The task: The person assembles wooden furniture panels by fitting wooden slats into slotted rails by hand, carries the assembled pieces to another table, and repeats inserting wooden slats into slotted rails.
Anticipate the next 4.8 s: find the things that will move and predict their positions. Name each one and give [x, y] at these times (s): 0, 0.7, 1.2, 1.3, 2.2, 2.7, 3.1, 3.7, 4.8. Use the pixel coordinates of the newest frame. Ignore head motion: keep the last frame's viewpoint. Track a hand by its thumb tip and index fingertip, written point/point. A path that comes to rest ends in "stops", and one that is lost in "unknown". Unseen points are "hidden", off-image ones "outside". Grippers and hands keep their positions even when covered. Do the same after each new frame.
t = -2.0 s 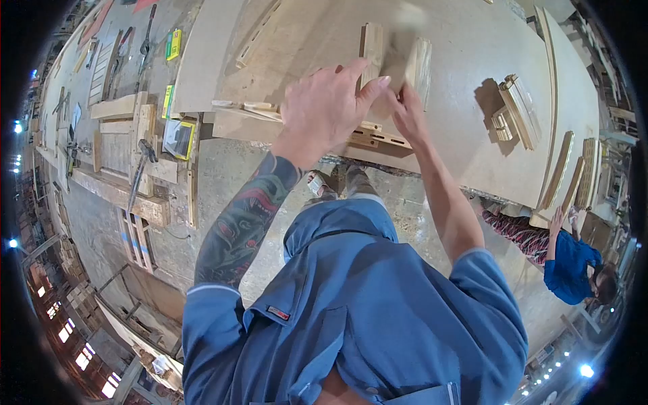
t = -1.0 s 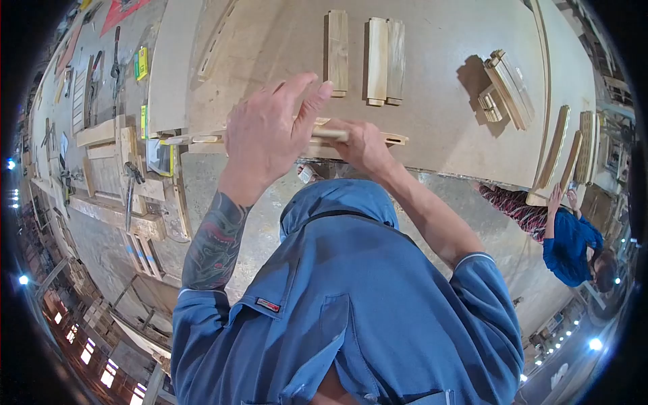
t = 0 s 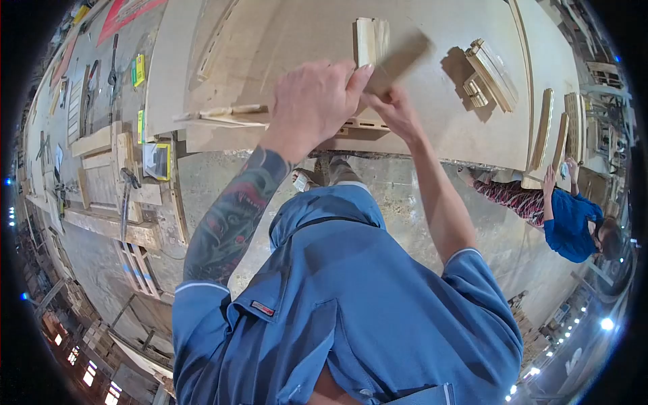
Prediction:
wide slotted wooden rail: [344, 124] [344, 124] [344, 124] [344, 124] [344, 124] [344, 124] [344, 124] [344, 124] [211, 76]
narrow slotted wooden rail: [216, 38] [216, 38] [216, 38] [216, 38] [216, 38] [216, 38] [216, 38] [216, 38] [245, 19]
tan wooden slat: [398, 64] [372, 123] hidden hidden hidden hidden hidden hidden [223, 115]
pale wooden slat: [366, 44] [366, 44] [306, 62] [330, 54] hidden hidden hidden hidden [248, 114]
tan wooden slat: [382, 43] [382, 43] [382, 43] [382, 43] [382, 43] [384, 51] [415, 78] [407, 118] [264, 110]
left hand: [364, 70]/[346, 75] [409, 80]/[380, 72] [401, 79]/[372, 71] [401, 80]/[372, 73] [456, 89]/[430, 82] [448, 106]/[426, 99] [431, 85]/[394, 76] [433, 92]/[393, 80] [197, 155]/[204, 148]
right hand: [367, 87]/[366, 83] [359, 129]/[354, 116] [326, 88]/[328, 75] [348, 86]/[347, 81] [376, 130]/[375, 122] [377, 79]/[393, 69] [411, 95]/[407, 93] [398, 131]/[395, 121] [239, 0]/outside

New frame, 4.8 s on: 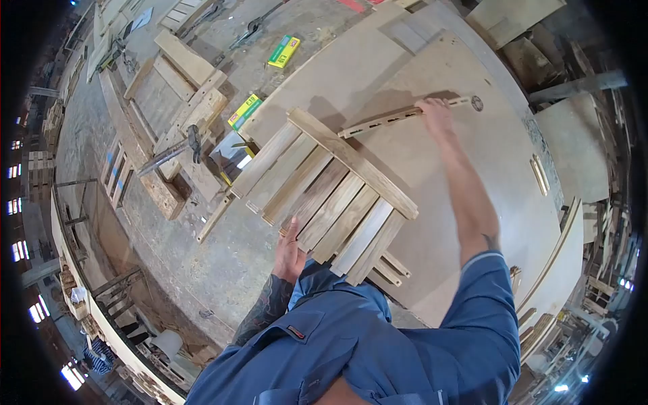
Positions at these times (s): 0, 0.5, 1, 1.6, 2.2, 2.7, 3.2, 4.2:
wide slotted wooden rail: [354, 162] [377, 109] [447, 49] [447, 49] [447, 49] [447, 49] [447, 49] hidden
narrow slotted wooden rail: [403, 114] [356, 118] [437, 55] [437, 55] [437, 55] [437, 55] [437, 55] hidden
tan wooden slat: [330, 212] [353, 156] [425, 74] [425, 74] [425, 74] [425, 74] [425, 74] hidden
tan wooden slat: [346, 223] [366, 172] [437, 86] [437, 86] [437, 86] [437, 86] [437, 86] hidden
pale wooden slat: [362, 237] [379, 194] [446, 97] [446, 97] [446, 97] [446, 97] [446, 97] hidden
tan wooden slat: [377, 248] [396, 203] [456, 111] [456, 111] [456, 111] [456, 111] [456, 111] hidden
wide slotted wooden rail: hidden hidden hidden [517, 365] [509, 358] [501, 326] [434, 152] [410, 282]
narrow slotted wooden rail: hidden hidden hidden [516, 362] [509, 352] [499, 316] [426, 136] [413, 137]
left hand: [293, 221]/[300, 214] [322, 158]/[332, 160] [402, 118]/[393, 118] [418, 242]/[417, 221] [467, 346]/[470, 333] [454, 319]/[462, 305] [392, 160]/[390, 143] [389, 267]/[406, 250]
right hand: [425, 114]/[417, 99] [382, 130]/[381, 111] [420, 242]/[428, 238] [455, 322]/[454, 318] [475, 353]/[474, 355] [429, 345]/[433, 341] [403, 305]/[413, 294] [430, 294]/[441, 287]

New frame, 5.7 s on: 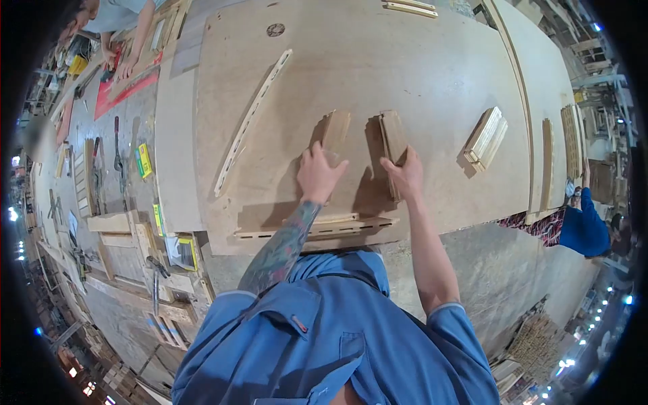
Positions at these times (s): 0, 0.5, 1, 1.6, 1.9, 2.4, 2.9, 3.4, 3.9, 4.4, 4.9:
brown wooden slat: [333, 142] [292, 139] [288, 148] [279, 164] [297, 205] [230, 245] hidden hidden hidden hidden hidden
pale wooden slat: hidden hidden [301, 158] [288, 158] [288, 158] [288, 158] [288, 158] [293, 159] [291, 199] hidden hidden
brown wooden slat: hidden hidden [310, 158] [310, 158] [310, 158] [310, 158] [310, 158] [310, 158] [310, 158] [276, 201] hidden
left hand: [346, 160]/[315, 139] [309, 152]/[287, 141] [301, 153]/[279, 146] [271, 163]/[263, 156] [279, 195]/[277, 176] [184, 250]/[184, 227] [239, 250]/[232, 237] [238, 241]/[227, 230] [234, 247]/[223, 227] [223, 255]/[230, 224] [252, 245]/[248, 234]
right hand: [387, 159]/[402, 152] [373, 155]/[388, 159] [377, 152]/[393, 152] [402, 139]/[404, 129] [296, 209]/[294, 186] [244, 240]/[244, 229] [245, 252]/[238, 246] [278, 127]/[283, 106] [296, 220]/[299, 206] [262, 244]/[260, 234] [272, 246]/[256, 237]

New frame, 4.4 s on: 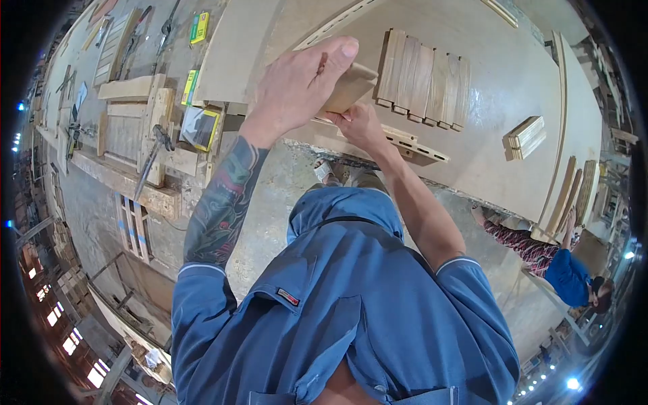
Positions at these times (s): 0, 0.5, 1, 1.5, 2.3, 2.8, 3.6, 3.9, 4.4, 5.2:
brown wooden slat: [391, 69] [391, 69] [390, 79] [413, 68] [413, 68] [413, 68] [413, 68] [413, 68] [412, 72] [438, 120]
brown wooden slat: [462, 94] [462, 94] [462, 94] [462, 94] [462, 94] [456, 124] [393, 109] [384, 124] hidden hidden
left hand: [350, 48]/[345, 47] [359, 76]/[346, 74] [359, 67]/[351, 67] [359, 71]/[347, 71] [407, 84]/[389, 71] [408, 86]/[393, 66] [415, 77]/[391, 72] [416, 74]/[395, 68] [446, 97]/[420, 82] [444, 95]/[416, 82]
right hand: [327, 116]/[327, 107] [332, 127]/[321, 109] [388, 45]/[404, 32] [366, 111]/[361, 105] [432, 74]/[428, 66] [457, 91]/[465, 88] [375, 132]/[381, 123] [382, 138]/[383, 132] [411, 67]/[412, 53] [414, 131]/[411, 124]

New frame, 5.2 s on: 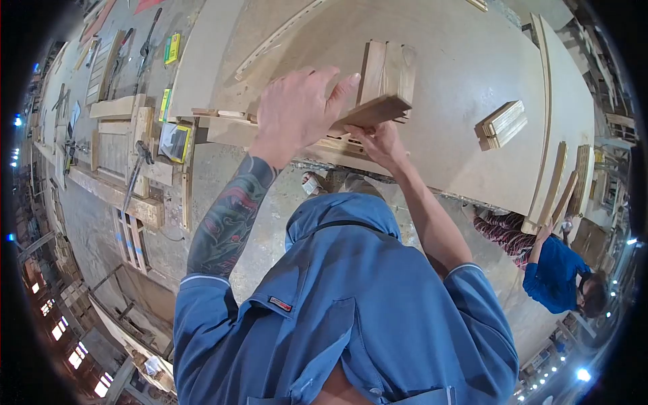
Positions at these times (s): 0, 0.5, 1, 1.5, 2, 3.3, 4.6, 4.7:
pinkish wooden slat: [374, 71] [374, 71] [374, 71] [374, 71] [374, 71] [422, 138] hidden hidden
tan wooden slat: [393, 71] [393, 71] [387, 82] [405, 120] [371, 139] hidden hidden hidden
brown wooden slat: [407, 76] [407, 76] [407, 76] [407, 76] [407, 76] [407, 76] [412, 72] [451, 108]
left hand: [353, 82]/[331, 76] [430, 107]/[404, 93] [401, 83]/[386, 67] [386, 86]/[365, 77] [404, 91]/[372, 86] [429, 123]/[393, 120] [464, 119]/[441, 108] [460, 118]/[438, 105]
right hand: [350, 127]/[349, 120] [338, 147]/[333, 128] [396, 52]/[401, 39] [393, 138]/[393, 130] [362, 147]/[365, 140] [397, 143]/[397, 132] [407, 104]/[408, 102] [422, 128]/[421, 124]

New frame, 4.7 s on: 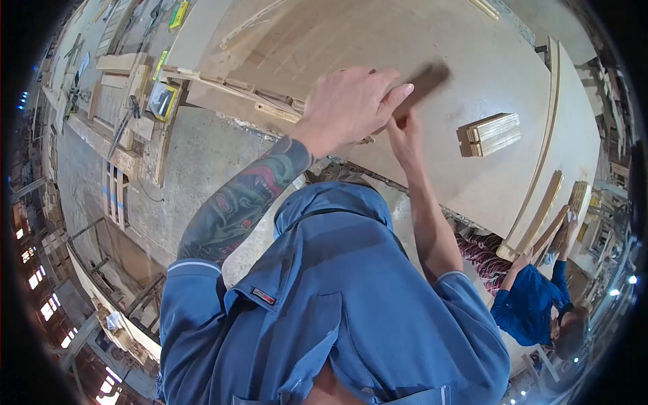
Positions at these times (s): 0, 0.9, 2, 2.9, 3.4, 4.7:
wide slotted wooden rail: [275, 110] [275, 110] [284, 154] [216, 280] [203, 335] [163, 325]
brown wooden slat: [177, 73] [177, 73] [177, 118] [164, 299] [179, 358] [177, 355]
pale wooden slat: [192, 76] [192, 76] [193, 119] [167, 298] [175, 356] [171, 354]
brown wooden slat: [213, 81] [213, 81] [222, 108] [169, 288] [173, 345] [168, 348]
brown wooden slat: hidden hidden [278, 106] [174, 299] [167, 344] [158, 345]
pinkish wooden slat: hidden hidden [329, 116] [181, 301] [161, 344] [149, 344]
tan wooden slat: hidden hidden [307, 106] [177, 296] [163, 341] [154, 342]
brown wooden slat: [417, 91] hidden [347, 127] [182, 310] [160, 349] [145, 346]
brown wooden slat: [239, 87] [239, 87] [245, 108] [172, 288] [170, 343] [163, 347]
left hand: [407, 89]/[389, 79] [433, 137]/[412, 109] [213, 161]/[236, 144] [193, 326]/[190, 314] [190, 362]/[191, 354] [167, 348]/[171, 352]
right hand: [385, 112]/[386, 109] [359, 141]/[366, 131] [358, 189]/[363, 184] [155, 282]/[146, 265] [151, 335]/[146, 330] [142, 334]/[143, 331]

